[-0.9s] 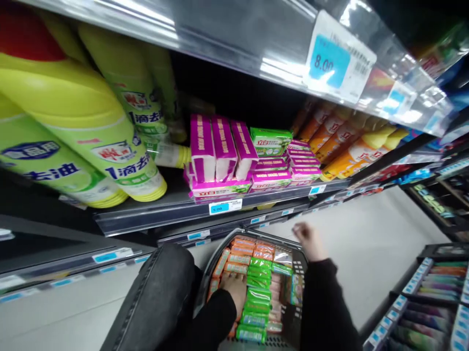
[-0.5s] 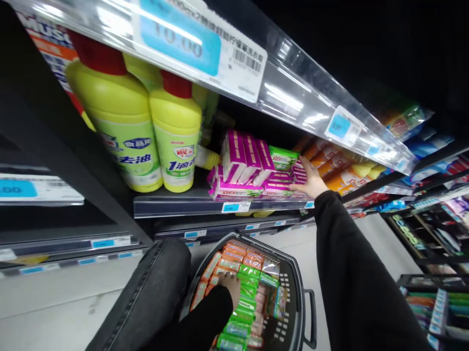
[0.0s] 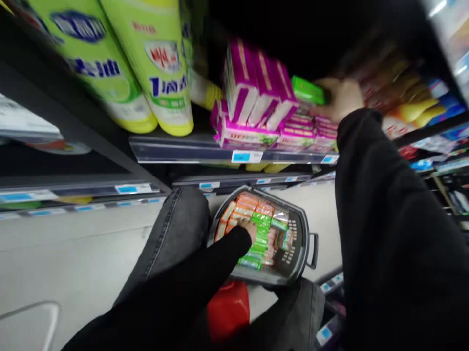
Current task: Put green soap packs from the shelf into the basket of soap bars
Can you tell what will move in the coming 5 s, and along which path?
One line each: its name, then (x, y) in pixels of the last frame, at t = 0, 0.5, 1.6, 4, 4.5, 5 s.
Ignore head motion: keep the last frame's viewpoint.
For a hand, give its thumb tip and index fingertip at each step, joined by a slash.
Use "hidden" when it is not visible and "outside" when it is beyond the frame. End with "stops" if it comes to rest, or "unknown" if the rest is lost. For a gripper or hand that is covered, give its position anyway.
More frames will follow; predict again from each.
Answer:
green soap pack: (309, 93) (303, 234) (276, 235) stops
left hand: (252, 237)/(254, 234) (253, 244)/(252, 231) (256, 245)/(256, 235) (247, 234)/(245, 219) (240, 220)/(239, 207) unknown
right hand: (302, 110)/(317, 90) (307, 239)/(309, 233) (282, 242)/(280, 235) unknown

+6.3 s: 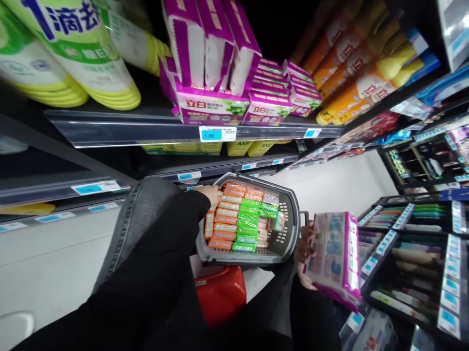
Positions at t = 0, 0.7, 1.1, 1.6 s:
left hand: (222, 196)/(215, 190) (219, 199)/(213, 192) (219, 201)/(215, 193) (240, 213)/(236, 210)

